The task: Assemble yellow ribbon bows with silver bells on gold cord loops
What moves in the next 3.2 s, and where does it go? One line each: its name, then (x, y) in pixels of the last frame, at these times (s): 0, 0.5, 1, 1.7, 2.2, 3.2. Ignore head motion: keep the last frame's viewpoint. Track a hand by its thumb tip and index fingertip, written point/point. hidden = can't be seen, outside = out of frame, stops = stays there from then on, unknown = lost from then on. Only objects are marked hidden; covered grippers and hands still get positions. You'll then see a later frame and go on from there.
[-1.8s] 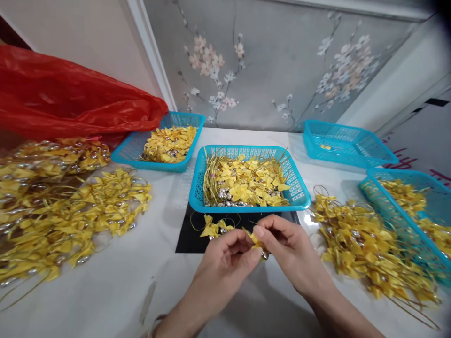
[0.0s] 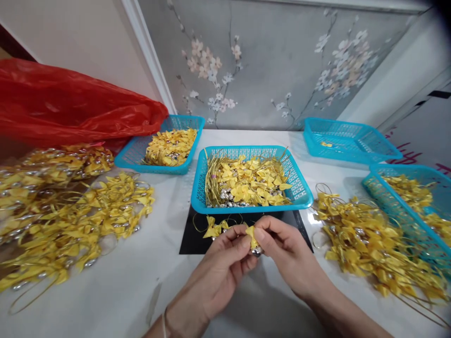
yellow ribbon bow with silver bell: (253, 239) (251, 241) (244, 233) (250, 236) (252, 233) (239, 253)
left hand: (255, 238)/(249, 232) (255, 235)/(248, 231) (244, 229)/(236, 227) (245, 229)/(239, 225) (252, 237)/(241, 220) (231, 228)/(237, 235)
right hand: (253, 230)/(255, 245) (253, 230)/(255, 246) (252, 242)/(250, 244) (251, 242)/(253, 233) (257, 231)/(257, 238) (247, 227)/(246, 227)

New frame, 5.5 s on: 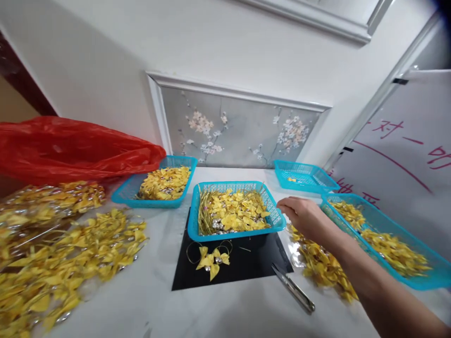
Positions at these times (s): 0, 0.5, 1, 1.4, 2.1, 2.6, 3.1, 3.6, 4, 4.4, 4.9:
yellow ribbon bow with silver bell: hidden hidden (256, 218) (258, 259) (256, 248) hidden hidden hidden hidden hidden hidden
yellow ribbon bow with silver bell: hidden hidden hidden hidden hidden hidden hidden hidden hidden (240, 225) (240, 239)

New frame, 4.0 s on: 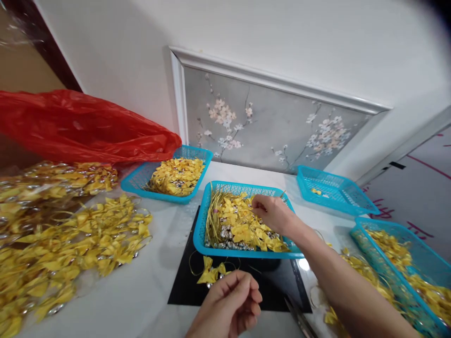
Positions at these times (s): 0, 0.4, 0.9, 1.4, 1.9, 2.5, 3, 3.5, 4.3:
yellow ribbon bow with silver bell: hidden (258, 246) (258, 269) (259, 285) (259, 289) (265, 285) hidden hidden hidden
left hand: (258, 275)/(256, 293) (250, 272)/(245, 262) (250, 278)/(247, 261) (250, 279)/(255, 279) (245, 279)/(253, 281) (249, 271)/(249, 262) (252, 270)/(254, 268) (258, 280)/(261, 280) (262, 290)/(268, 295)
right hand: (253, 208)/(252, 210) (270, 241)/(267, 245) (282, 286)/(267, 291) (282, 300)/(277, 290) (281, 303)/(277, 298) (276, 283)/(277, 279) (357, 246)/(350, 244) (335, 235)/(330, 238) unknown

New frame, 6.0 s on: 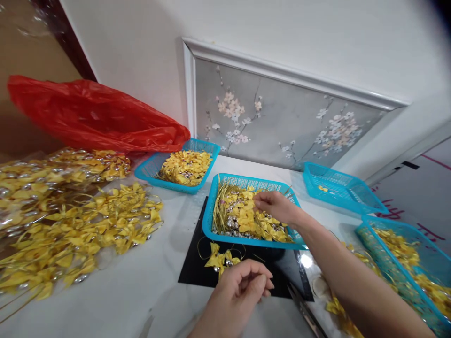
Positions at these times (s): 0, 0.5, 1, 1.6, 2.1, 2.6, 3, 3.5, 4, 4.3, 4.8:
yellow ribbon bow with silver bell: hidden hidden (259, 198) (266, 276) (264, 285) (265, 292) (268, 294) (267, 295) (269, 301) stops
left hand: (270, 275)/(275, 284) (275, 277)/(277, 287) (271, 276)/(274, 284) (268, 259)/(263, 251) (271, 263)/(269, 273) (273, 267)/(270, 278) (277, 270)/(273, 280) (273, 270)/(271, 280) (275, 274)/(272, 283) (275, 276)/(274, 286) (276, 276)/(275, 288)
right hand: (250, 205)/(250, 205) (277, 223)/(282, 230) (256, 176)/(256, 184) (268, 256)/(262, 274) (235, 194)/(235, 189) (231, 192)/(231, 185) (259, 195)/(250, 191) (229, 203)/(227, 197) (248, 200)/(244, 202) (276, 215)/(267, 218) (234, 227)/(228, 227)

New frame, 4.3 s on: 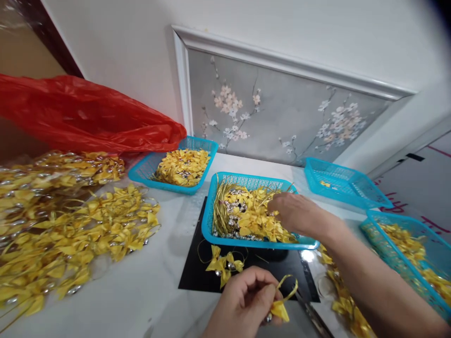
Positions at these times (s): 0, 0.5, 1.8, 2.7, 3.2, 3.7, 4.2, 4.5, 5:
yellow ribbon bow with silver bell: (276, 310) (275, 313) (280, 281) (292, 284) (273, 271) (326, 240) hidden hidden hidden
left hand: (281, 282)/(279, 291) (281, 283)/(280, 294) (270, 268)/(267, 247) (296, 292)/(289, 280) (284, 281)/(274, 271) (287, 274)/(273, 256) (286, 280)/(280, 276) (285, 282)/(281, 284) (272, 274)/(276, 278)
right hand: (278, 214)/(269, 217) (234, 228)/(229, 228) (293, 281)/(280, 271) (304, 279)/(294, 268) (283, 284)/(282, 282) (343, 253)/(335, 259) (347, 237)/(337, 237) (263, 200)/(262, 194) (273, 210)/(274, 221)

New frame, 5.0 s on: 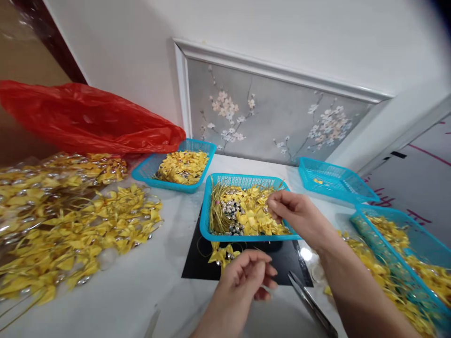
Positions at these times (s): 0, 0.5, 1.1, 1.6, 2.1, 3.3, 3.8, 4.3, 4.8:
yellow ribbon bow with silver bell: (266, 216) (268, 262) (274, 260) (282, 266) (278, 264) (266, 257) (273, 258) (275, 261) (276, 267)
left hand: (267, 256)/(270, 261) (270, 256)/(265, 239) (262, 246)/(270, 256) (276, 259)/(274, 259) (273, 260)/(273, 261) (260, 252)/(261, 259) (249, 241)/(257, 246) (271, 258)/(266, 253) (260, 274)/(281, 276)
right hand: (267, 201)/(269, 212) (274, 237)/(272, 247) (273, 247)/(270, 261) (281, 246)/(280, 252) (281, 259)/(283, 259) (274, 280)/(277, 280) (279, 249)/(280, 263) (280, 244)/(281, 265) (287, 272)/(287, 266)

